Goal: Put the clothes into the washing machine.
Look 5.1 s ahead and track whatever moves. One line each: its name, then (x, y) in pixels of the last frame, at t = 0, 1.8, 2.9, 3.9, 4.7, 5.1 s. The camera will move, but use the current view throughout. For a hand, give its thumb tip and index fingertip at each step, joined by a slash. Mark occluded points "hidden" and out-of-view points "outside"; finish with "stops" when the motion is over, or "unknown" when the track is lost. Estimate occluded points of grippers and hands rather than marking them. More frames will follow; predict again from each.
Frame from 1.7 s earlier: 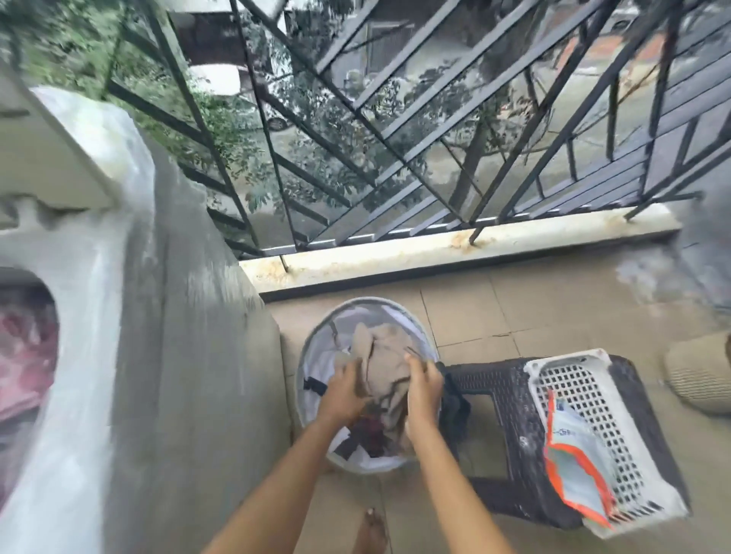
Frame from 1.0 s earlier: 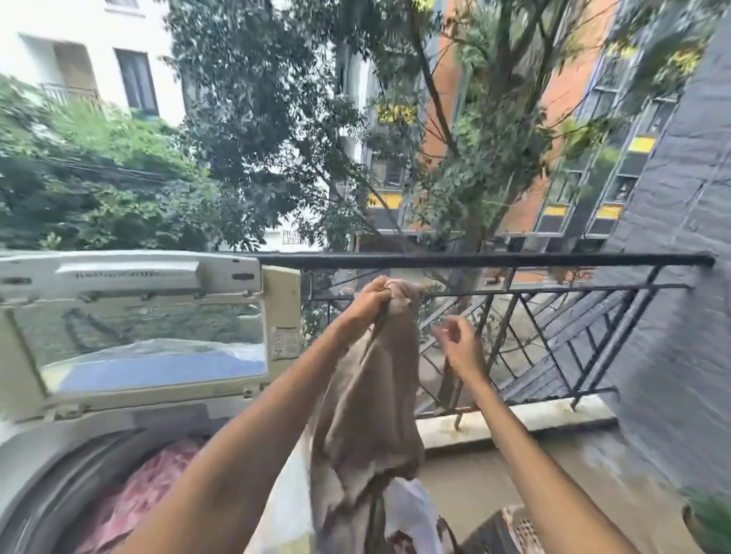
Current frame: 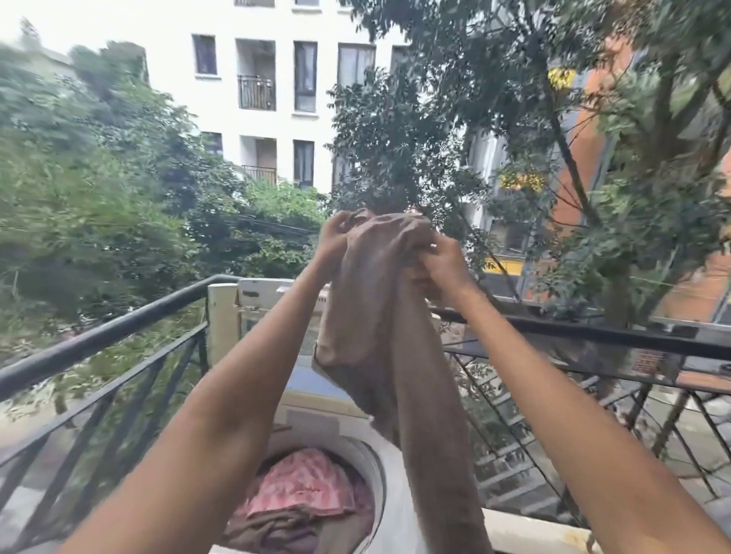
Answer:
brown garment: (394, 348) (303, 503) hidden hidden hidden hidden
red leaf-patterned curtain: hidden hidden outside outside (564, 524) (553, 477)
left hand: (369, 231)/(368, 228) (312, 530)/(290, 510) outside outside (583, 403)/(566, 397) (594, 302)/(587, 302)
right hand: (416, 254)/(410, 248) outside/(323, 522) outside outside (628, 406)/(635, 409) (596, 378)/(612, 370)

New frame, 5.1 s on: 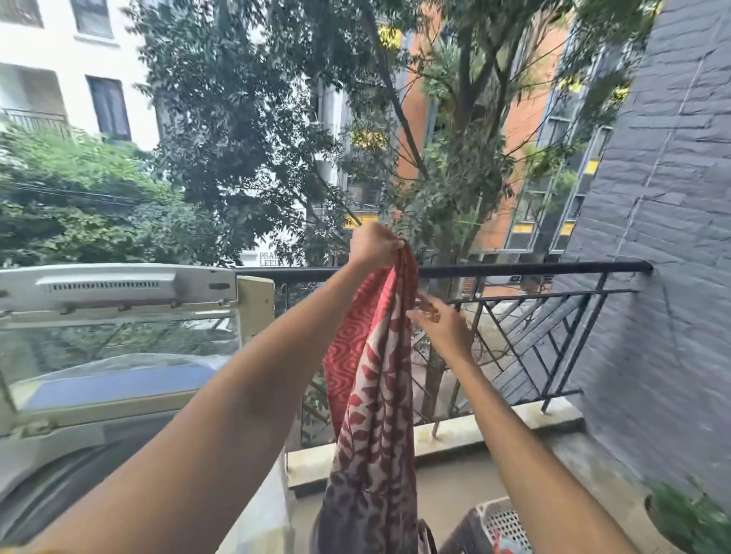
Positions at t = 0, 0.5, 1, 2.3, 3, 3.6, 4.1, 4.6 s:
red leaf-patterned curtain: (375, 406) (351, 340) (320, 304) (259, 308) (209, 320) (226, 357) (171, 345) (160, 446)
left hand: (399, 245)/(396, 246) (332, 117)/(326, 114) (256, 129)/(250, 135) (186, 62)/(182, 75) (125, 157)/(120, 131) (142, 190)/(143, 193) outside (85, 307)/(97, 307)
right hand: (407, 310)/(420, 301) (393, 288)/(396, 294) (365, 109)/(360, 117) (273, 301)/(286, 315) (179, 141)/(168, 138) (191, 246)/(194, 225) (180, 187)/(174, 194) (117, 291)/(109, 281)

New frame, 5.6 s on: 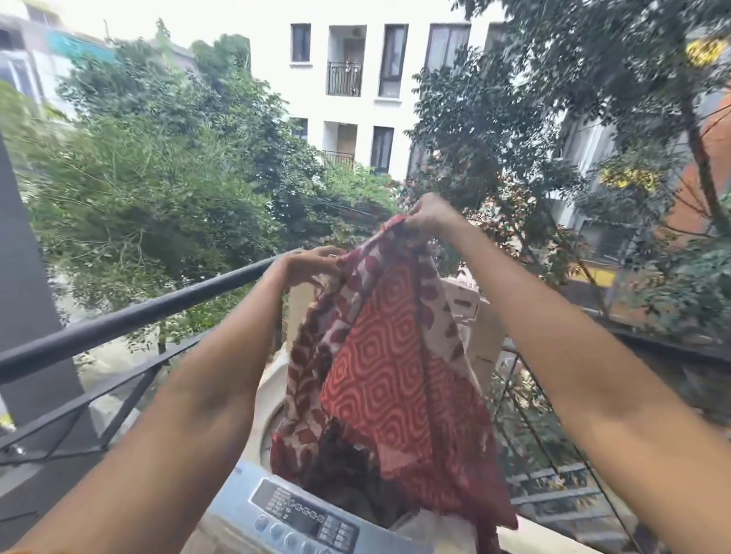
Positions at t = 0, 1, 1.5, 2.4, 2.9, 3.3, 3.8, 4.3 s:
red leaf-patterned curtain: (383, 377) (388, 387) (375, 407) (358, 414) (375, 446) (372, 450) (412, 422) (384, 395)
left hand: (340, 280)/(349, 261) (390, 257)/(386, 239) (360, 283)/(359, 278) (347, 280)/(347, 275) (352, 398)/(359, 396) (425, 449)/(427, 442) (434, 360)/(430, 366) (381, 291)/(385, 289)
right hand: (404, 229)/(409, 228) (390, 230)/(389, 234) (388, 331)/(393, 335) (366, 330)/(376, 315) (412, 421)/(407, 412) (457, 468)/(478, 465) (437, 342)/(437, 342) (447, 432)/(451, 413)

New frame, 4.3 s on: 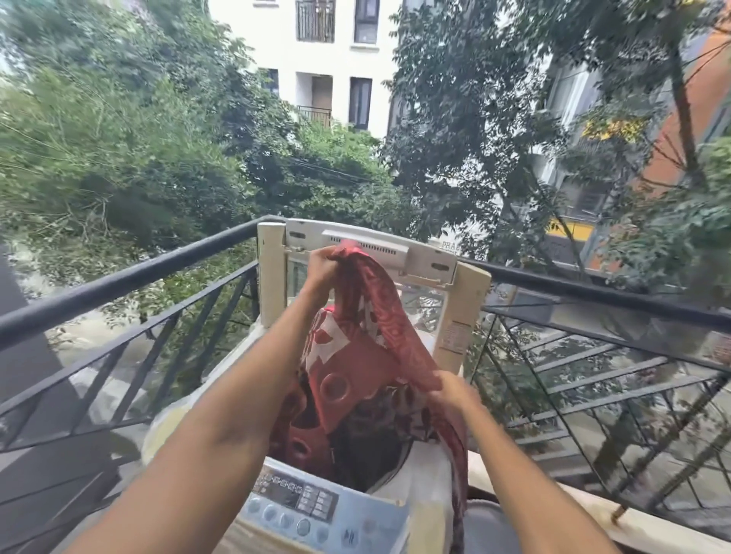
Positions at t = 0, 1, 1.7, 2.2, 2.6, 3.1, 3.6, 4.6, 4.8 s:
red leaf-patterned curtain: (360, 366) (345, 336) (341, 339) (320, 336) (327, 365) (336, 343) (325, 375) (320, 414) (314, 416)
left hand: (353, 259)/(357, 256) (339, 180)/(341, 176) (298, 224)/(288, 223) (324, 191)/(316, 164) (329, 208)/(326, 212) (297, 231)/(279, 223) (288, 274)/(302, 259) (275, 361)/(288, 363) (263, 385)/(276, 390)
right hand: (425, 397)/(429, 378) (362, 134)/(356, 125) (391, 247)/(392, 252) (326, 173)/(317, 154) (350, 295)/(353, 261) (350, 191)/(351, 193) (350, 228)/(343, 225) (352, 346)/(353, 348) (314, 383)/(315, 350)

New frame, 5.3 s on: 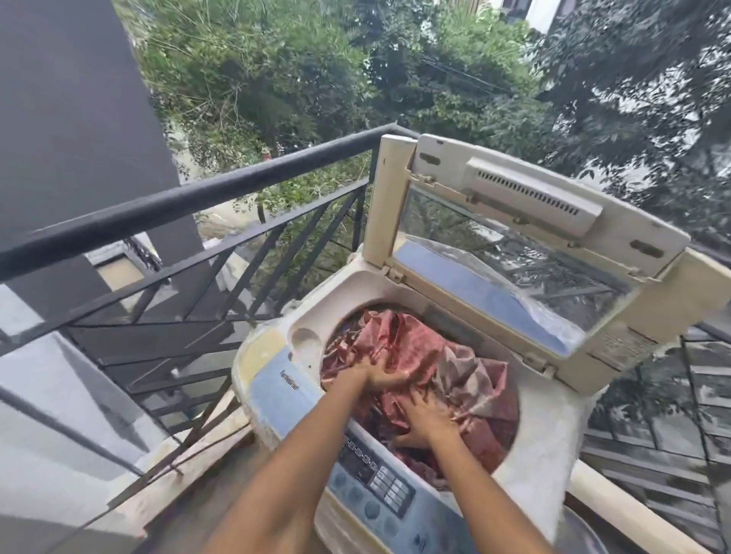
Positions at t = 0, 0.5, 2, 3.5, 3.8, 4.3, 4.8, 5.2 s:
red leaf-patterned curtain: (417, 383) (410, 408) (401, 416) hidden hidden hidden hidden hidden
left hand: (416, 375)/(381, 354) (395, 384)/(370, 374) (416, 416)/(397, 381) outside outside outside outside outside
right hand: (390, 443)/(396, 390) (390, 429)/(393, 388) (398, 446)/(418, 403) outside outside outside outside outside

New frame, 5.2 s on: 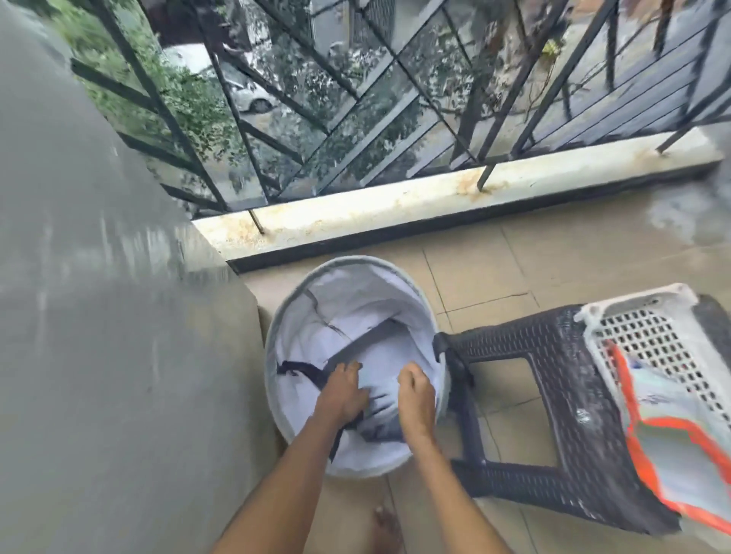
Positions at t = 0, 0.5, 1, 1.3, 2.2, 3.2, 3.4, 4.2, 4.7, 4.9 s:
left hand: (364, 386)/(357, 365) (428, 325)/(416, 333) unknown

